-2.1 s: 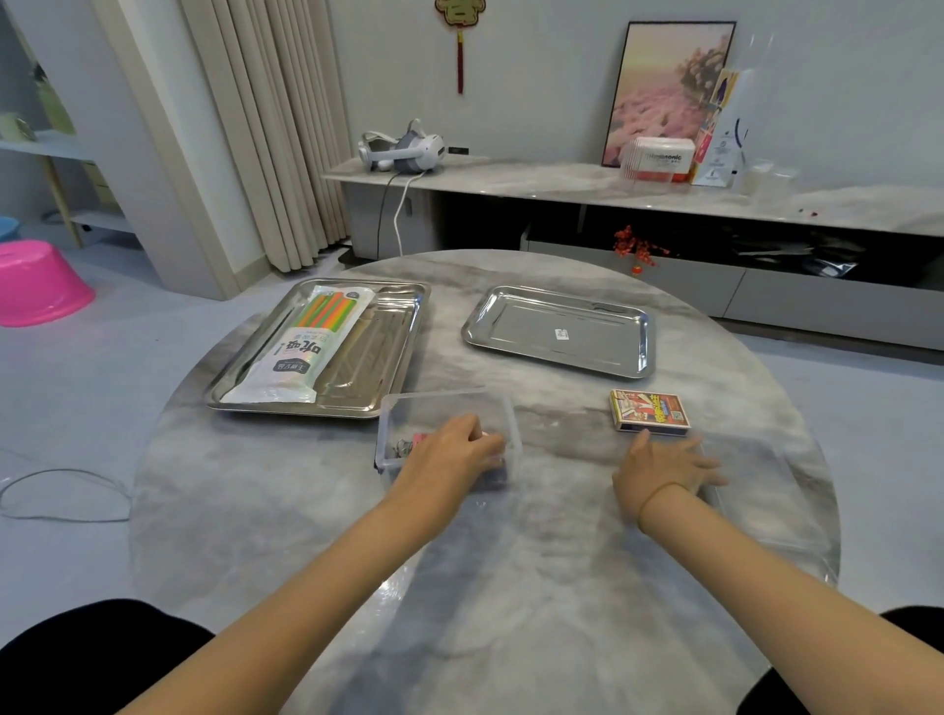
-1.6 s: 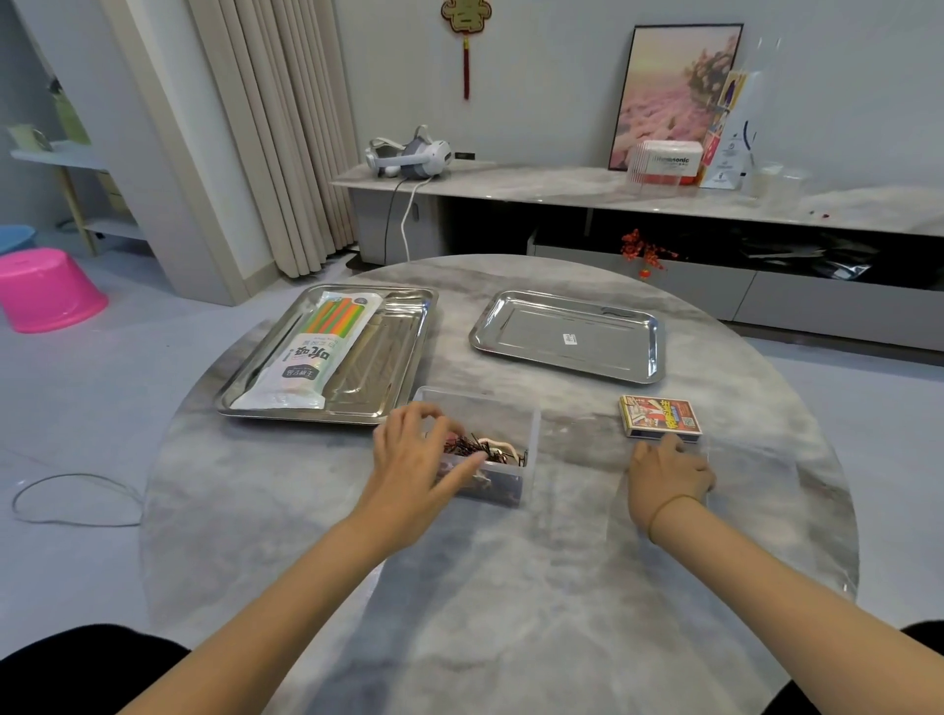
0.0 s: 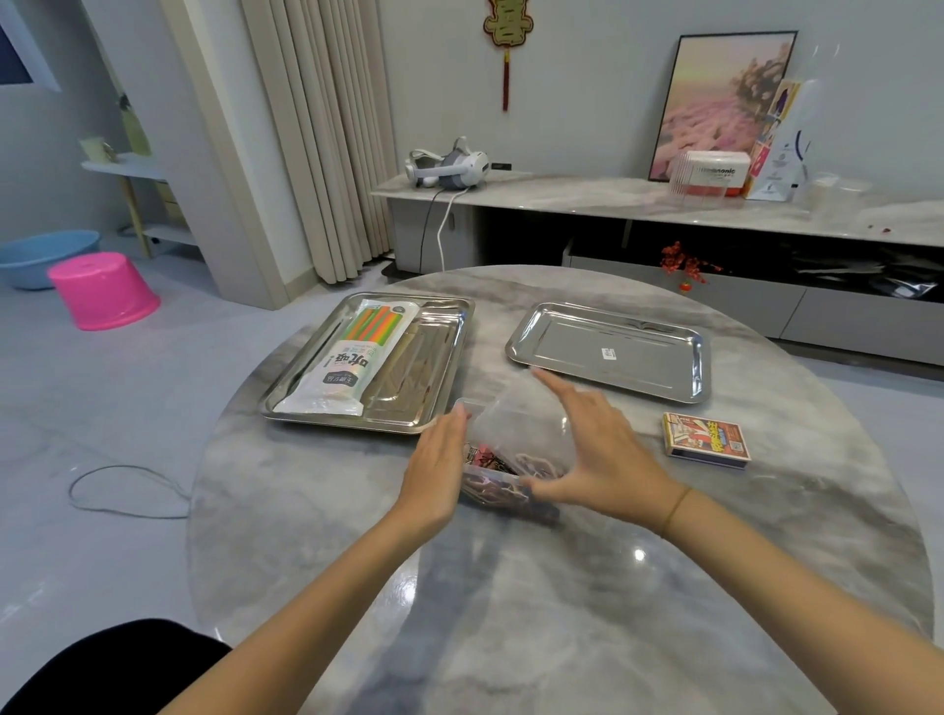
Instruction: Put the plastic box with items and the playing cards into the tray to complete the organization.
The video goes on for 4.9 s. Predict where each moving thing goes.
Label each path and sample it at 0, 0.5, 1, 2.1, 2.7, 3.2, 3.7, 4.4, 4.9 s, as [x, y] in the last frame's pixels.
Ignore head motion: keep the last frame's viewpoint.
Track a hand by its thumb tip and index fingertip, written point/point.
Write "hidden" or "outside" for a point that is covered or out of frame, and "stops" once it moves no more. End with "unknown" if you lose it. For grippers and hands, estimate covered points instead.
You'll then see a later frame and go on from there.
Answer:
clear plastic box with small items: [509, 466] [506, 468] [505, 460] [508, 462] [510, 460] [510, 462] [512, 461] [512, 436] [516, 413]
clear plastic lid: [525, 423] [500, 440] [506, 435] [510, 439] [514, 438] [513, 440] [515, 440] [511, 411] [515, 390]
small steel tray: [609, 351] [609, 351] [609, 351] [609, 351] [609, 351] [609, 351] [609, 351] [616, 376] [539, 431]
left hand: [465, 402]/[477, 404] [472, 430]/[460, 410] [447, 420]/[449, 409] [451, 419]/[438, 395] [440, 418]/[452, 420] [442, 421]/[445, 432] [453, 420]/[444, 448] [441, 407]/[455, 422] [445, 392]/[451, 418]
right hand: [522, 482]/[532, 368] [488, 483]/[494, 402] [508, 500]/[523, 406] [542, 440]/[539, 401] [543, 434]/[581, 387] [605, 413]/[603, 411] [662, 429]/[679, 393] [615, 459]/[582, 442] [501, 510]/[468, 494]

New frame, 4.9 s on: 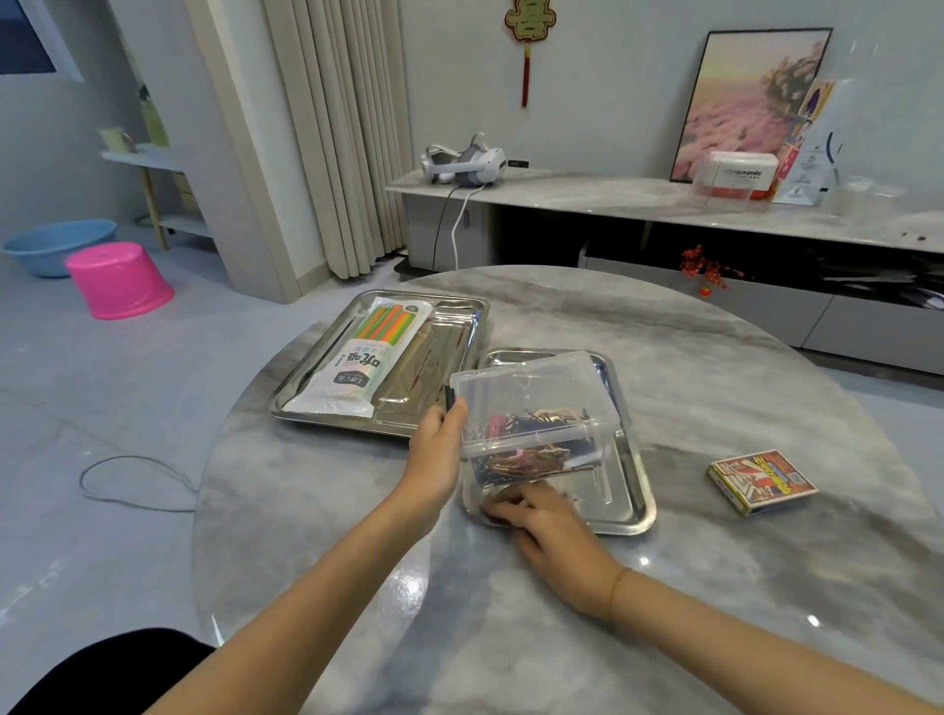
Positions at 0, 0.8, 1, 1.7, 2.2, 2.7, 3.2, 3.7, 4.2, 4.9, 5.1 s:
clear plastic box with small items: [533, 422] [528, 442] [530, 446] [532, 423] [540, 388] stops
clear plastic lid: [533, 398] [531, 424] [531, 421] [534, 400] [542, 366] stops
pack of playing cards: [763, 482] [763, 482] [763, 482] [763, 482] [763, 482] [763, 482] [784, 472] [689, 445] [567, 460] [560, 478] [557, 477]
left hand: [460, 398]/[466, 425] [474, 417]/[474, 446] [460, 404]/[492, 421] [513, 498]/[500, 432] [504, 493]/[495, 421] [507, 468]/[510, 472] [512, 477]/[504, 487] [500, 474]/[486, 483] [512, 480]/[510, 444] [518, 478]/[511, 470] [520, 483]/[515, 466]
right hand: [514, 523]/[480, 504] [577, 443]/[562, 415] [548, 475]/[533, 411] [552, 445]/[554, 381] [591, 416]/[564, 358] [580, 398]/[583, 344] [657, 462]/[700, 431] [636, 456]/[688, 415] [526, 497]/[556, 436] [573, 505]/[541, 444] [569, 492]/[536, 440]

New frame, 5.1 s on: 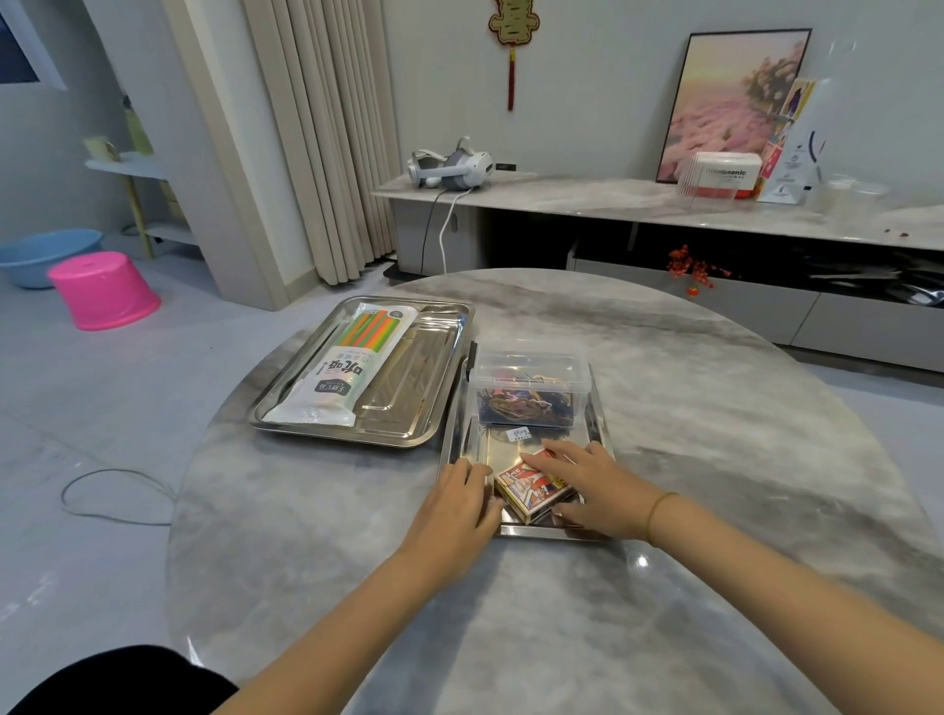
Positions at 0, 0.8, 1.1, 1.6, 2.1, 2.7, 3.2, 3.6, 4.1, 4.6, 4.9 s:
clear plastic box with small items: [528, 391] [528, 391] [528, 391] [528, 391] [529, 389] [549, 401] [575, 424] [593, 456] [617, 487] stops
clear plastic lid: [529, 370] [529, 370] [529, 370] [529, 370] [532, 368] [552, 380] [579, 402] [600, 433] [625, 464] stops
small steel tray: [531, 442] [531, 442] [531, 442] [531, 443] [532, 443] [554, 457] [587, 487] [601, 526] [627, 570] [634, 582] [634, 582]
pack of playing cards: [535, 485] [530, 450] [529, 449] [531, 450] [532, 451] [552, 465] [581, 493] [596, 531] [619, 570] stops
large steel tray: [372, 370] [372, 370] [372, 370] [373, 377] [362, 396] [369, 424] [380, 450] [385, 472] [393, 497] [391, 512] [391, 512]
pack of colorful straws: [344, 366] [344, 366] [344, 366] [346, 373] [337, 394] [341, 422] [350, 446] [353, 465] [360, 494] stops
left hand: [502, 490]/[498, 473] [495, 491]/[502, 445] [432, 448]/[414, 407] [403, 476]/[415, 452] [407, 511]/[425, 482] [422, 542]/[442, 499] [445, 619]/[459, 554] outside/[453, 654] outside/[472, 657] [504, 673]/[494, 656] [465, 687]/[496, 573]
right hand: [553, 499]/[519, 446] [542, 467]/[549, 437] [526, 472]/[547, 460] [499, 529]/[488, 509] [506, 556]/[515, 552] [528, 578]/[546, 576] [556, 646]/[576, 617] [570, 649]/[599, 662] [580, 710]/[609, 711] outside/[534, 630] [538, 680]/[534, 600]

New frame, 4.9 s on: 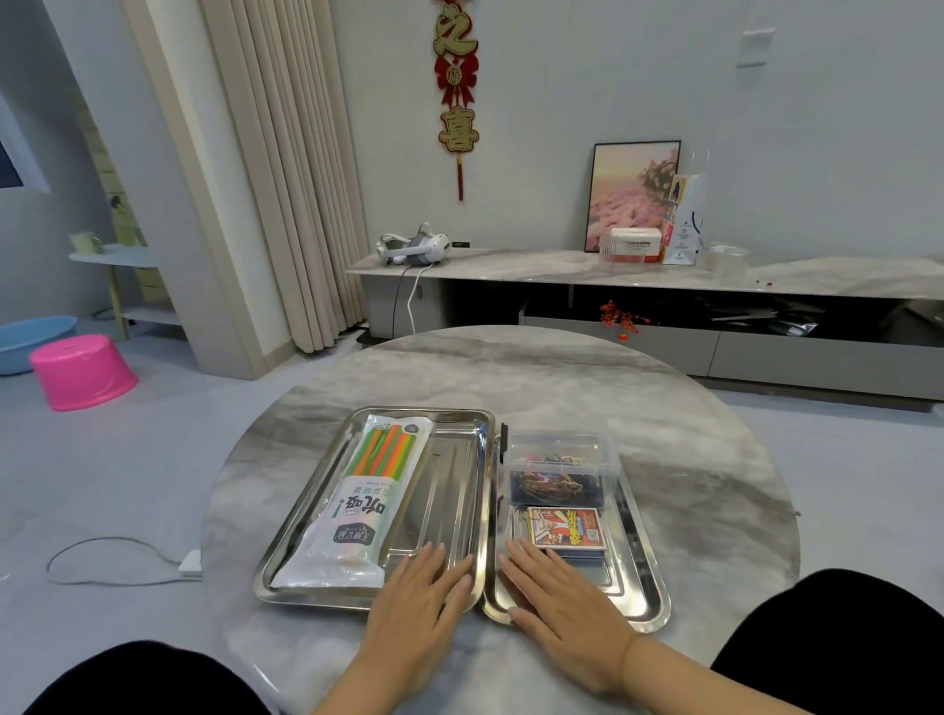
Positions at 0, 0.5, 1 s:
left hand: [456, 586]/[474, 538] [463, 582]/[473, 548] [461, 601]/[473, 566]
right hand: [510, 608]/[504, 558] [523, 613]/[505, 541] [521, 632]/[498, 554]

